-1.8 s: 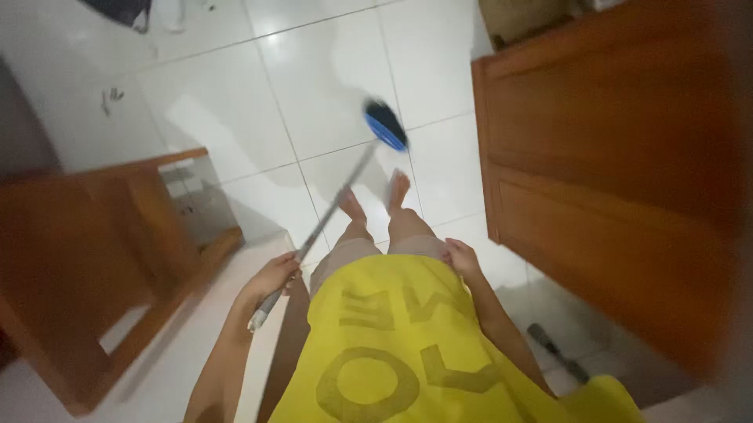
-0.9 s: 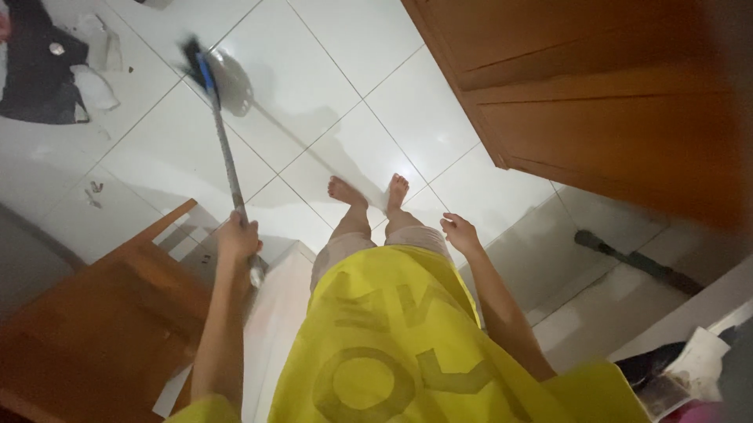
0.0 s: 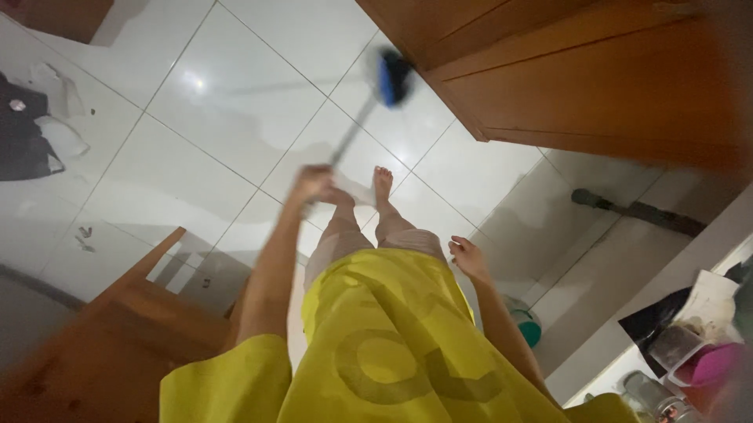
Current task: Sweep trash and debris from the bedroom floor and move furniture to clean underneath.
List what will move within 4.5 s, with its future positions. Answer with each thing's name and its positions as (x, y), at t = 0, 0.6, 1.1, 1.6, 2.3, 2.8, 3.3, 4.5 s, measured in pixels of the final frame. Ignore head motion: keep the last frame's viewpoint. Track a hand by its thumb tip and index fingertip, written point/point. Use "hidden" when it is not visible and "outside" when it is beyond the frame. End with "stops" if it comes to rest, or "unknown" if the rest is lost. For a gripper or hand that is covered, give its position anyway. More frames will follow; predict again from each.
blue broom with black bristles and gray handle: (354, 132) (270, 158) (315, 185) (195, 188) (236, 126) (211, 26) (148, 46) (26, 75)
left hand: (332, 175)/(334, 172) (285, 244)/(275, 228) (303, 256)/(302, 246) (245, 255)/(233, 252) (261, 183)/(267, 186) (229, 124)/(238, 126) (149, 109)/(161, 114) (62, 134)/(72, 140)
right hand: (450, 242)/(452, 237) (436, 225)/(439, 218) (427, 219)/(428, 212) (425, 193)/(428, 187) (450, 80)/(447, 85) (418, 57)/(422, 68) (351, 30)/(358, 32) outside

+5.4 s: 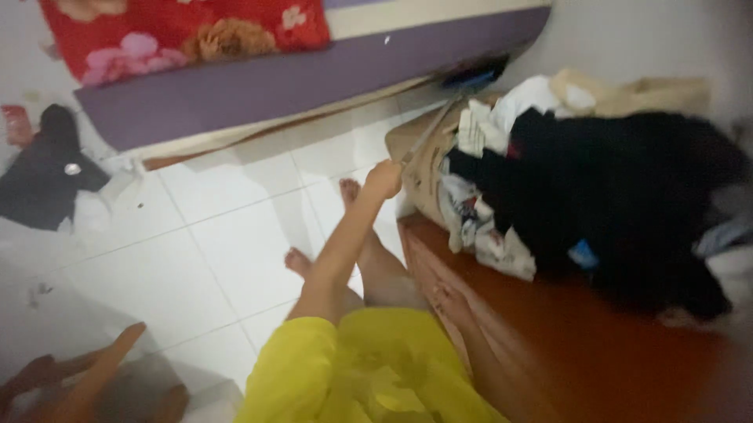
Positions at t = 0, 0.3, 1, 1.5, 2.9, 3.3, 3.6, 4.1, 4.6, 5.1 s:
blue broom with black bristles and gray handle: (432, 127) (380, 154) (298, 264) (237, 274) (120, 389) outside (175, 391) outside outside outside
wooden chair with slatted back: (82, 394) (82, 394) (82, 394) (82, 394) (82, 394) (82, 394) (82, 394) (82, 394) (82, 394) outside
left hand: (394, 179)/(396, 172) (339, 208)/(344, 203) (296, 368)/(291, 352) (237, 340)/(241, 330) (240, 395)/(229, 375) outside/(243, 415) outside outside outside outside
right hand: (436, 282)/(435, 282) (450, 249)/(451, 246) (423, 220)/(422, 215) (413, 234)/(413, 228) (200, 384)/(209, 370) outside (192, 370)/(194, 361) outside (26, 370)/(24, 353) (22, 419)/(33, 398)

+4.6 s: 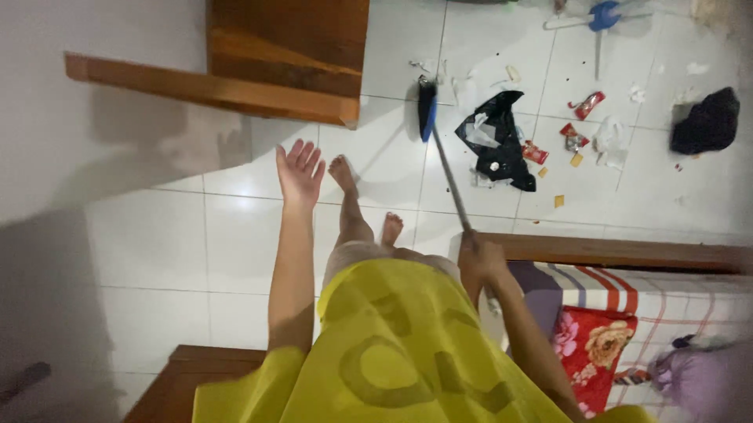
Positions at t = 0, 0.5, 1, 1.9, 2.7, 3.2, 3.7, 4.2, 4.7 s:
blue broom with black bristles and gray handle: (454, 192) (417, 162) (446, 152) (431, 205) (388, 256) (476, 200) (477, 180) (480, 216) (453, 218)
wooden chair with slatted back: (277, 65) (278, 87) (283, 83) (276, 91) (284, 125) (276, 108) (291, 171) (310, 247) (328, 325)
left hand: (277, 149)/(302, 140) (266, 84)/(290, 67) (255, 47)/(280, 33) (258, 137)/(204, 128) (257, 142)/(232, 105) (319, 165)/(275, 145) (339, 282)/(328, 264) (356, 364)/(346, 350) outside
right hand: (463, 245)/(467, 232) (442, 244)/(445, 242) (469, 228)/(476, 226) (504, 265)/(506, 271) (437, 330)/(439, 320) (518, 260)/(517, 256) (504, 224)/(501, 227) (504, 253)/(502, 255) (485, 256)/(485, 258)

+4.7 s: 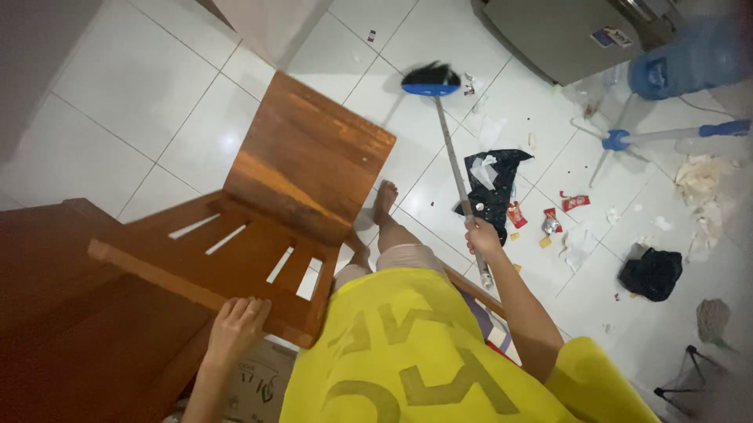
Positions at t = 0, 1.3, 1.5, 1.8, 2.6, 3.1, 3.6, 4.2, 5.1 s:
blue broom with black bristles and gray handle: (456, 174) (549, 154) (455, 83) (393, 18) outside (502, 88) (496, 68) (521, 100) (420, 4)
wooden chair with slatted back: (282, 217) (267, 100) stops
left hand: (259, 315)/(265, 299) (421, 137)/(414, 112) (408, 113)/(401, 90) (359, 55)/(351, 38) (384, 12)/outside (392, 24)/(397, 2) (414, 38)/(416, 28) (440, 14)/(441, 4) (386, 47)/(385, 54)
right hand: (466, 222)/(464, 226) (602, 216)/(596, 204) (513, 149)/(511, 142) (431, 67)/(422, 57) (465, 69)/(460, 49) (516, 162)/(512, 146) (510, 147)/(514, 135) (513, 157)/(514, 158) (450, 68)/(448, 58)

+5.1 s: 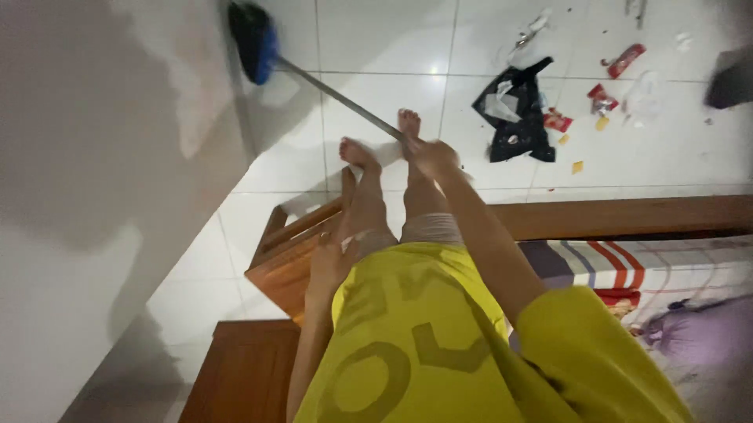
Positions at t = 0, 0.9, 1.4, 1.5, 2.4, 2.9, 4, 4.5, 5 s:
blue broom with black bristles and gray handle: (341, 100) (325, 191) (509, 168) (543, 173) (453, 183) (489, 246) (452, 221) (473, 203) (490, 192)
wooden chair with slatted back: (288, 270) (288, 270) (288, 270) (288, 270) (288, 270) (358, 329) (344, 324) (363, 308) (357, 267)
left hand: (359, 244)/(359, 234) (373, 274)/(357, 249) (421, 280)/(408, 282) (432, 290)/(414, 280) (339, 414)/(320, 416) outside (315, 388)/(302, 397) (347, 381)/(326, 388) (338, 345)/(312, 349)
right hand: (418, 153)/(407, 134) (399, 202)/(394, 200) (587, 218)/(576, 203) (619, 228)/(614, 211) (524, 222)/(518, 215) (535, 303)/(537, 287) (495, 265)/(492, 253) (483, 244)/(487, 237) (510, 248)/(514, 230)

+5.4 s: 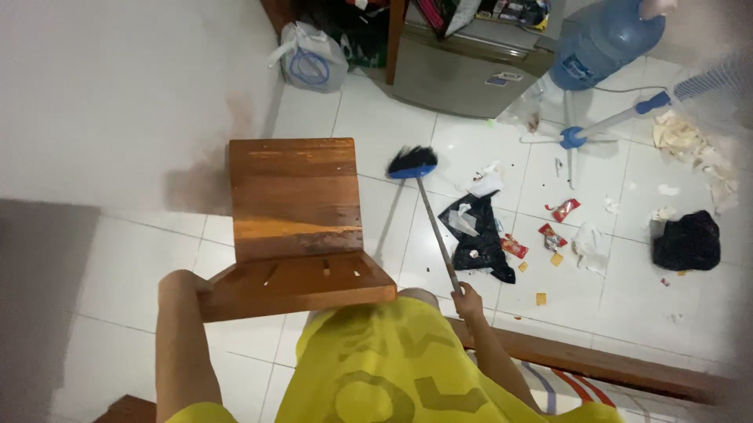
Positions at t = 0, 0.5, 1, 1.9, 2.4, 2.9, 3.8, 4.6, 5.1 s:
blue broom with black bristles and gray handle: (437, 230) (412, 207) (407, 207) (421, 198) (419, 205) (428, 182) (439, 149) (449, 183) (497, 201)
wooden chair with slatted back: (298, 253) (276, 193) (271, 160) (272, 171) (230, 176) stops
left hand: (220, 290)/(196, 291) (181, 205)/(165, 203) (197, 124)/(180, 119) (362, 123)/(348, 103) (388, 142)/(387, 117) (435, 157)/(439, 150) (403, 242)/(403, 242) (400, 257)/(400, 257) (417, 251)/(418, 250)
right hand: (451, 291)/(459, 281) (415, 261)/(427, 257) (401, 263)/(405, 269) (438, 271)/(447, 265) (434, 286)/(441, 285) unknown

